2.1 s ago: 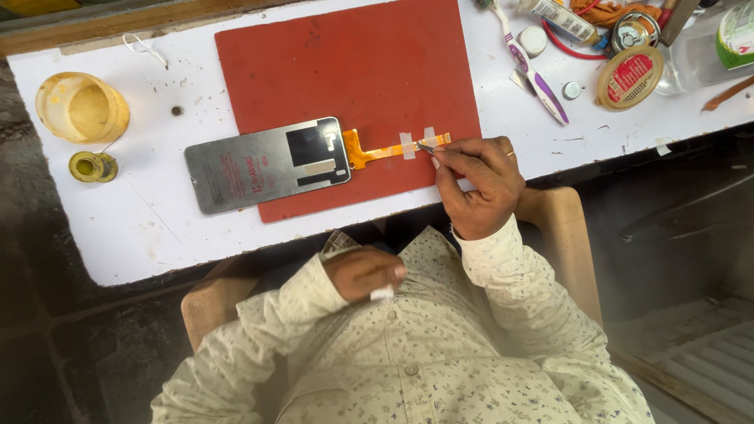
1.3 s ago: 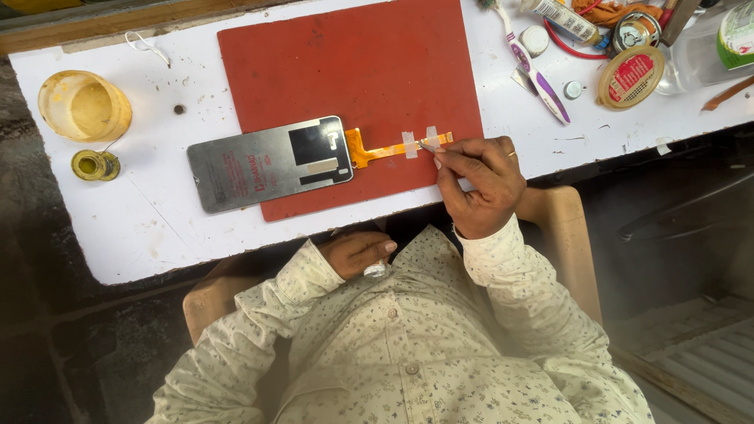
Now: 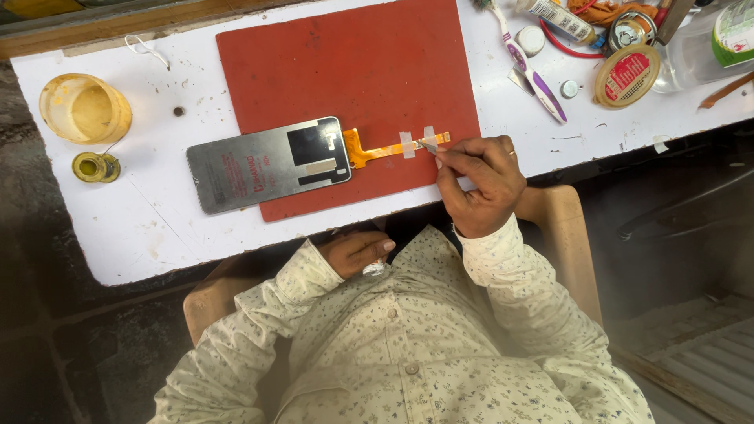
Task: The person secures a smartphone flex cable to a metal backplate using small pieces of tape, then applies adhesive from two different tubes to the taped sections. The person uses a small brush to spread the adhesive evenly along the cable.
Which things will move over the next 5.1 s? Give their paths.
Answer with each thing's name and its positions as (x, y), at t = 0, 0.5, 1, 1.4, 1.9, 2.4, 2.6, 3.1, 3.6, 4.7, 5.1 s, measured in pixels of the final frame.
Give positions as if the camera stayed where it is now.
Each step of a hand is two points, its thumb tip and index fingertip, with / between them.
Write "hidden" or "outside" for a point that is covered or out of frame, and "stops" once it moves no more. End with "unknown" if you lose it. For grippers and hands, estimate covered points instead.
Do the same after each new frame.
small white paste jar: (373, 269) (373, 268) (373, 268) (374, 267) (382, 248) (383, 239) stops
thin metal scalpel blade: (430, 147) (432, 152) (438, 147) (432, 145) (445, 168) (406, 245) (401, 240) (401, 243) (403, 249) (430, 149) (429, 151)
left hand: (393, 242)/(385, 263) (392, 242)/(385, 262) (393, 240)/(384, 261) (392, 241)/(385, 260) (376, 218)/(387, 254) (375, 213)/(381, 254) (377, 216)/(383, 258) (385, 224)/(383, 256) (390, 238)/(396, 232) (386, 230)/(392, 229) (387, 232)/(392, 231)
right hand: (447, 160)/(441, 152) (450, 166)/(443, 158) (450, 155)/(449, 146) (440, 153)/(442, 140) (459, 177)/(458, 164) (419, 253)/(416, 247) (410, 247)/(407, 240) (415, 250)/(407, 244) (415, 255)/(408, 252) (442, 160)/(442, 155) (442, 162)/(439, 156)

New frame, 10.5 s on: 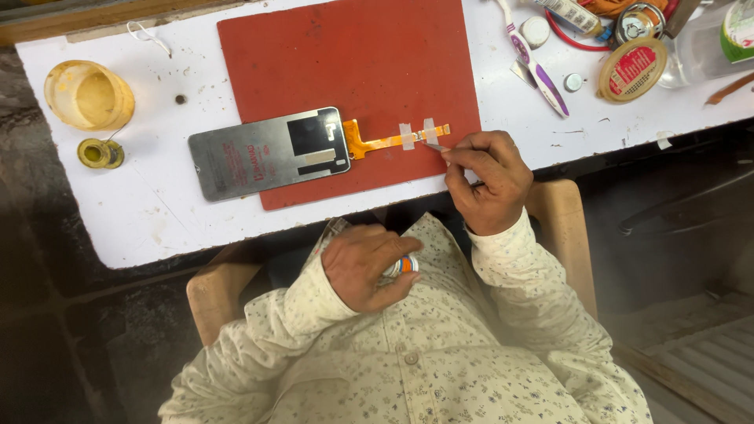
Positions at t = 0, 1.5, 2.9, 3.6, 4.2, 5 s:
left hand: (412, 271)/(413, 242) (400, 195)/(403, 151) (387, 197)/(399, 144) (391, 202)/(400, 145) stops
right hand: (452, 160)/(449, 152) (446, 168)/(443, 161) (455, 162)/(453, 155) (441, 167)/(437, 158) (444, 166)/(439, 156) (437, 163)/(433, 150)

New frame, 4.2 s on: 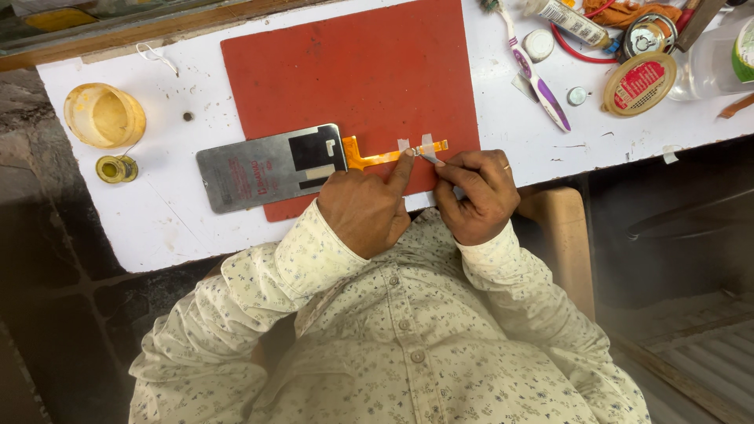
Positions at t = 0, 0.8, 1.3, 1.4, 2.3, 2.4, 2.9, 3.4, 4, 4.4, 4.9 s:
thin metal scalpel blade: (434, 160) (426, 155) (424, 154) (424, 155) (433, 145) (434, 145) (430, 145) (439, 141) (430, 142) (429, 143) (424, 151)
right hand: (446, 174)/(441, 165) (439, 171)/(434, 159) (438, 171)/(431, 160) (437, 171)/(431, 160) (453, 149)/(446, 144) (450, 145)/(443, 141) (451, 144)/(442, 139) (457, 140)/(449, 131) (444, 140)/(438, 137) (445, 141)/(442, 135) (438, 153)/(433, 144)

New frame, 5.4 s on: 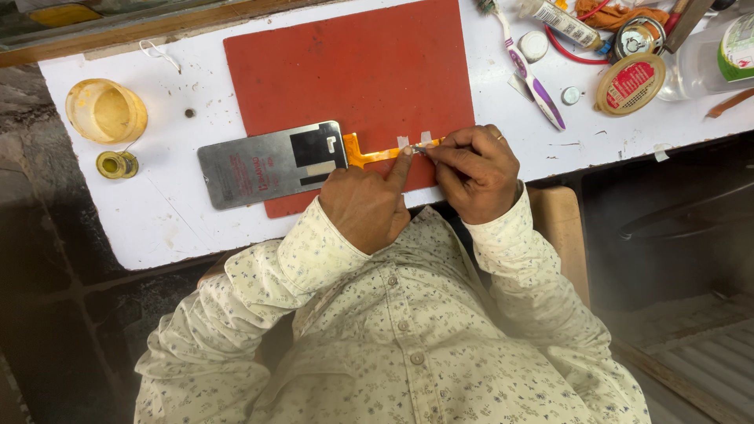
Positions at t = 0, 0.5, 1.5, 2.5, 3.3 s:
thin metal scalpel blade: (421, 150) (428, 150) (451, 132) (491, 82) (496, 74)
left hand: (395, 204)/(403, 149) (394, 203)/(402, 150) (389, 195)/(400, 143) (298, 66)/(258, 38) (412, 263)/(403, 257)
right hand: (442, 156)/(430, 146) (444, 155)/(434, 145) (463, 135)/(461, 129) (496, 90)/(508, 76) (600, 30)/(615, 12)

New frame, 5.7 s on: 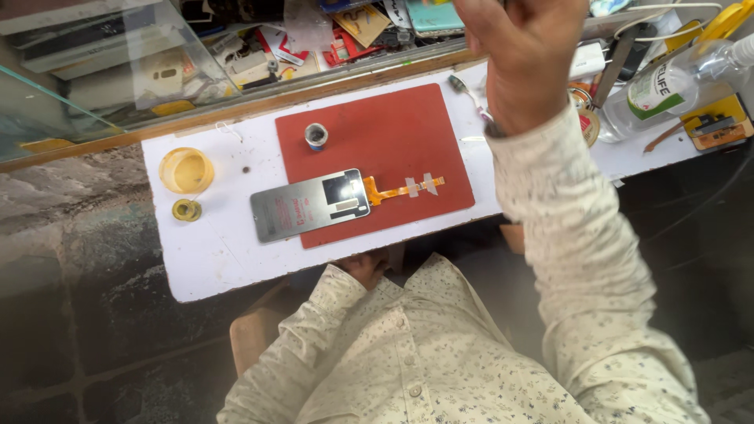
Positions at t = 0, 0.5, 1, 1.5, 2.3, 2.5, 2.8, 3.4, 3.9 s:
thin copper wire: hidden (452, 129) (433, 180) (420, 189) (417, 196) (416, 196) (424, 199) (445, 163) (462, 133)
left hand: (394, 261)/(388, 237) (424, 234)/(426, 219) (434, 188)/(430, 182) (416, 184)/(409, 184) (411, 195)/(401, 191) (403, 192)/(392, 189) (393, 190)/(384, 188) (338, 203)/(332, 208) (330, 219)/(324, 222)
right hand: outside (491, 118)/(487, 115) (441, 192)/(439, 186) (430, 199)/(431, 192) (430, 209)/(430, 204) (432, 209)/(432, 204) (436, 208)/(436, 203) (454, 111)/(452, 102) (634, 90)/outside

